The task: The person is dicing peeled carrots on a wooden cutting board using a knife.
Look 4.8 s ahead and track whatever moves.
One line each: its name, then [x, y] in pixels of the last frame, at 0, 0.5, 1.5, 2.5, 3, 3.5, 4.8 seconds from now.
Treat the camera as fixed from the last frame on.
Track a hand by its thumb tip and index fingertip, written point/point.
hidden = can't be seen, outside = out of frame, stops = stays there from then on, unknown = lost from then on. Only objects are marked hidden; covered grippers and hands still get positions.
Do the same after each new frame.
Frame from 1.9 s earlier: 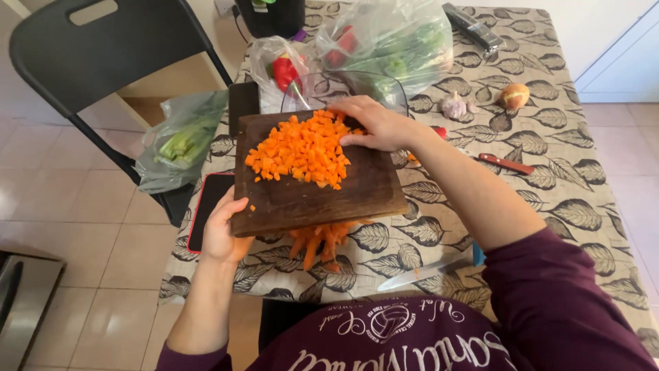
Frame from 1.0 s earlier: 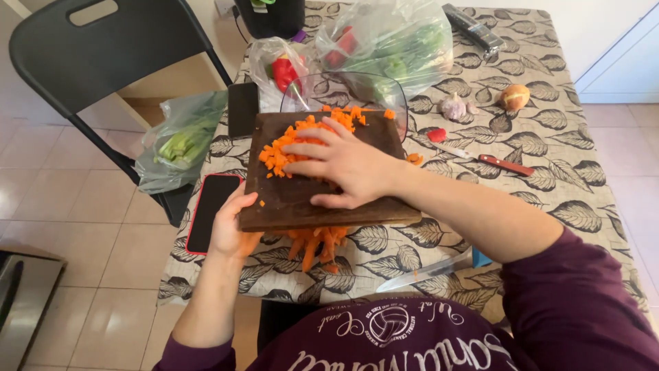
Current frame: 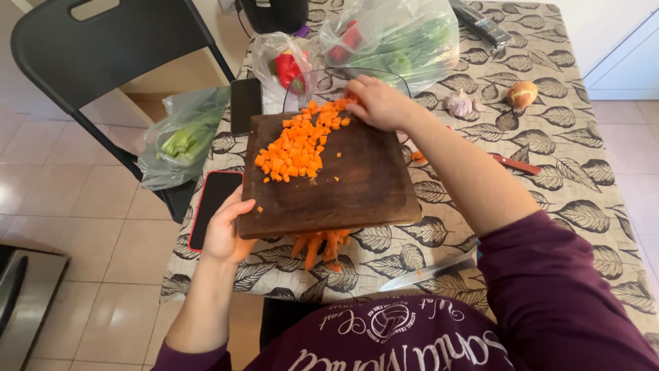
dark wooden cutting board: [328, 174] [343, 173] [349, 175] [345, 184] [325, 186] [327, 197] [315, 282]
pile of diced carrots: [301, 142] [310, 146] [313, 150] [385, 102] [351, 116] stops
large knife with blue handle: [454, 263] [454, 263] [454, 263] [454, 263] [454, 263] [454, 263] [479, 271]
left hand: [255, 201]/[261, 176] [264, 198]/[272, 170] [269, 201]/[280, 174] [265, 209]/[275, 177] [254, 216]/[258, 184] [249, 228]/[259, 197] [207, 303]/[227, 250]
right hand: [346, 108]/[350, 93] [313, 129]/[302, 113] [299, 177]/[294, 150] [321, 129]/[319, 120] [316, 166]/[311, 142] [319, 104]/[327, 90] [513, 264]/[508, 245]

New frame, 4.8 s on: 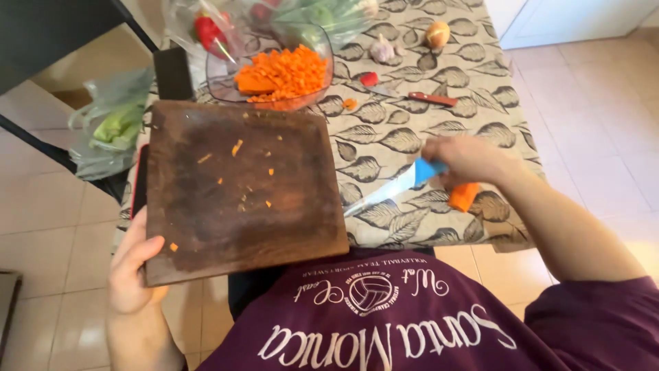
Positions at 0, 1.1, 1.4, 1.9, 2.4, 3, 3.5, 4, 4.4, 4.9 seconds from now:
dark wooden cutting board: [244, 190] [386, 189] stops
large knife with blue handle: [404, 181] [377, 170] [432, 164] [445, 222] [424, 223] [418, 223] [439, 230] [420, 225] [415, 221] [410, 219]
peeled carrot piece: [463, 196] [385, 180] [383, 181] [383, 203] [388, 210] [391, 212] [389, 208] [383, 209] [388, 208] [391, 205]
left hand: [156, 245]/[170, 197] [328, 220]/[324, 201] [351, 202]/[358, 180] [372, 212]/[394, 164] [407, 228]/[417, 187] [411, 231]/[421, 186] [406, 227]/[415, 182] [388, 205]/[409, 184] [380, 217]/[394, 203] [386, 219]/[397, 202]
right hand: [440, 182]/[435, 166] [395, 205]/[389, 144] [438, 187]/[444, 182] [488, 247]/[464, 216] [458, 235]/[418, 203] [451, 241]/[414, 209] [489, 257]/[456, 223] [466, 251]/[432, 214] [460, 248]/[426, 210] [465, 235]/[416, 209]

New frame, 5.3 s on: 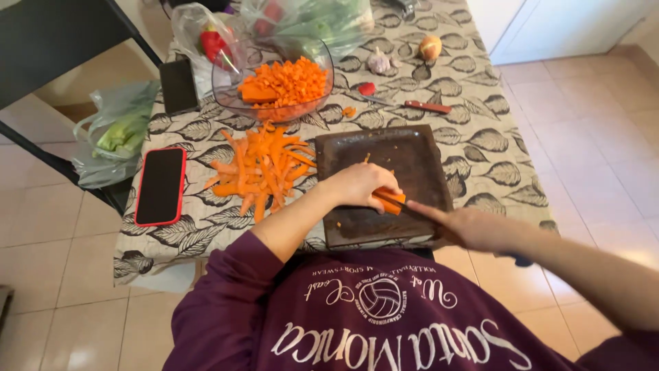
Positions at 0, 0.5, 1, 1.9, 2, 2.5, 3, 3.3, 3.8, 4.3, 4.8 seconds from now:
large knife with blue handle: [409, 206] [441, 211] [444, 211] [479, 187] [469, 201] [430, 198] [429, 201] [413, 186] [431, 201] [420, 194] [426, 199]
peeled carrot piece: [387, 199] [385, 201] [385, 196] [382, 180] stops
left hand: [380, 214]/[395, 195] [374, 212]/[393, 190] [370, 198]/[376, 188] [376, 190]/[378, 170] [376, 188]/[372, 173] [387, 191]/[376, 173] [389, 188]/[381, 173] stops
right hand: [444, 232]/[410, 203] [486, 241]/[453, 209] [494, 242]/[458, 209] [492, 222]/[489, 176] [475, 228]/[467, 186] [452, 234]/[432, 195] [452, 235]/[430, 195] [439, 212]/[412, 178] [458, 234]/[430, 195] [443, 223]/[418, 191] [456, 232]/[428, 194]

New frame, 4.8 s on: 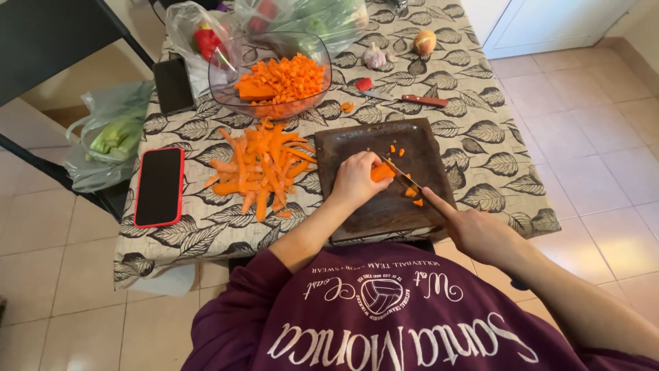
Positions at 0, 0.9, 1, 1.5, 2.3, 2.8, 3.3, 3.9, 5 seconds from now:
large knife with blue handle: [424, 193] [423, 191] [418, 188] [424, 193] [422, 194] [411, 191] [420, 197] [425, 203] [417, 200]
left hand: [389, 182]/[377, 168] [388, 183]/[379, 167] [387, 182]/[379, 167] [387, 183]/[377, 167] [389, 191]/[374, 168] [381, 185]/[374, 173] [383, 183]/[373, 173] [383, 189]/[373, 173] [377, 189]/[372, 179]
right hand: [455, 225]/[426, 188] [454, 223]/[425, 185] [447, 218]/[420, 183] [453, 227]/[426, 186] [451, 225]/[425, 188] [438, 218]/[410, 183] [449, 228]/[419, 191] [451, 235]/[422, 200] [447, 233]/[416, 197]

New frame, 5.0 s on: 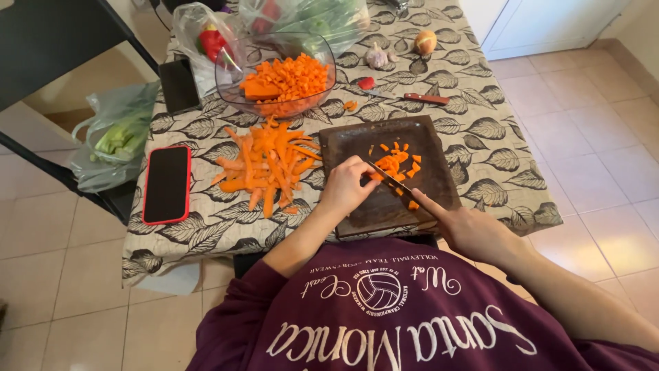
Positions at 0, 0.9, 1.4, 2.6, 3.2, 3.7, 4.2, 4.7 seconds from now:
large knife with blue handle: [417, 195] [412, 196] [415, 194] [500, 214] [448, 178] [476, 184] [482, 187] [457, 195]
left hand: [377, 186]/[372, 176] [378, 185]/[369, 177] [374, 183]/[372, 175] [403, 171]/[401, 159] [382, 176]/[391, 158] [380, 165]/[386, 160] [378, 162]/[382, 159] [373, 178]/[383, 166]
right hand: [446, 227]/[416, 193] [443, 229]/[412, 194] [440, 217]/[415, 189] [521, 228]/[526, 218] [470, 185]/[466, 171] [490, 196]/[495, 186] [504, 197]/[506, 188] [483, 223]/[468, 191]

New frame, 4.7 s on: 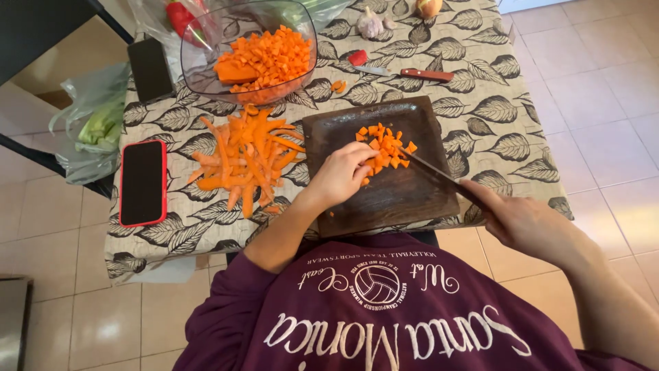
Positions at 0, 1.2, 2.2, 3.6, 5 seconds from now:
large knife with blue handle: [455, 184] [452, 181] [441, 176] [441, 188] [423, 203]
left hand: [364, 169]/[375, 155] [377, 164]/[371, 168] [369, 153]/[373, 154] [361, 139]/[362, 144] [367, 192]/[371, 191]
right hand: [483, 216]/[468, 180] [486, 213]/[456, 179] [482, 201]/[444, 170] [479, 219]/[444, 181] [467, 233]/[432, 199]

